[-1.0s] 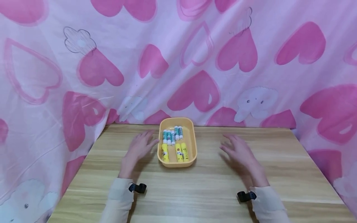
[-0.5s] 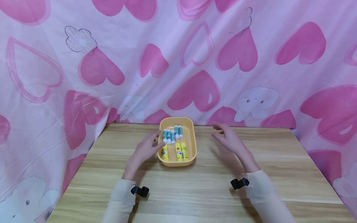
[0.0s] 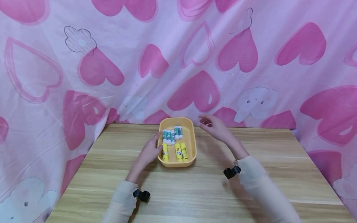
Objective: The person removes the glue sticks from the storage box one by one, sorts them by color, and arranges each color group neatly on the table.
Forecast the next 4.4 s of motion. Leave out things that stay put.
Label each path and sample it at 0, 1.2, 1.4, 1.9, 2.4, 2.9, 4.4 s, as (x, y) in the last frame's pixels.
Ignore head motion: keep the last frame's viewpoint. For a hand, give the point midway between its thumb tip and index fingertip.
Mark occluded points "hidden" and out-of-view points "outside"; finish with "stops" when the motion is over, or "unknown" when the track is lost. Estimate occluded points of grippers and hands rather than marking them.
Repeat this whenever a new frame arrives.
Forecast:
green and white glue stick: (180, 132) (180, 132) (180, 132) (180, 132) (180, 133) (179, 131) (199, 124)
right hand: (199, 121) (178, 123) (177, 124) (177, 127) (177, 133) (177, 129) (198, 122)

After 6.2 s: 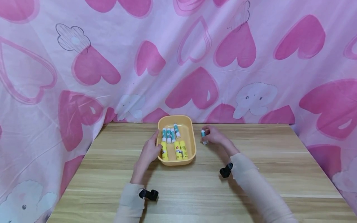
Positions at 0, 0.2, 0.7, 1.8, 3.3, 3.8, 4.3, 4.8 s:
right hand: (203, 134) (203, 132) (201, 127) (187, 119) (203, 131) (206, 132) (208, 133) (208, 127)

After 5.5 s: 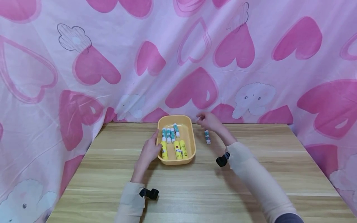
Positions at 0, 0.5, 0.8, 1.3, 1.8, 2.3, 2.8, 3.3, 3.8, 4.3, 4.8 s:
green and white glue stick: (176, 130) (176, 130) (176, 130) (176, 130) (176, 130) (176, 132) (176, 131) (178, 127) (180, 123) (190, 122) (198, 126)
right hand: (197, 119) (188, 117) (183, 117) (175, 120) (173, 125) (174, 130) (174, 132) (176, 126) (178, 121) (188, 120) (196, 123)

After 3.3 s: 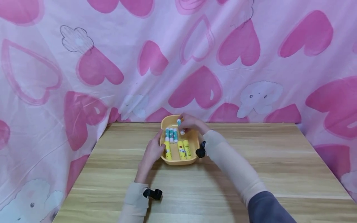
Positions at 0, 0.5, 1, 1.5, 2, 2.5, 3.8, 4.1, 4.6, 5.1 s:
green and white glue stick: (181, 127) (183, 123) (194, 122) (202, 126) (214, 129) (222, 133) (226, 136) stops
right hand: (179, 126) (181, 121) (191, 120) (200, 123) (212, 127) (220, 130) (224, 133) (224, 131) (223, 126) (216, 123)

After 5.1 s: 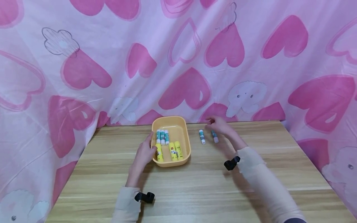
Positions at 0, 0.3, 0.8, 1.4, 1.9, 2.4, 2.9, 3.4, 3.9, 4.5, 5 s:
green and white glue stick: (167, 137) (167, 137) (167, 137) (167, 137) (167, 137) (167, 137) (167, 137) (166, 138) (166, 136) (172, 130) (181, 127)
right hand: (206, 123) (201, 123) (190, 120) (178, 122) (170, 124) (164, 128) (162, 131) (162, 137) (163, 137) (170, 128) (178, 125)

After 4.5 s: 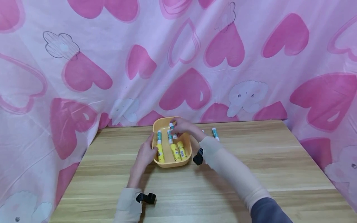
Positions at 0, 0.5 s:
green and white glue stick: (173, 131) (182, 128)
right hand: (170, 129) (179, 125)

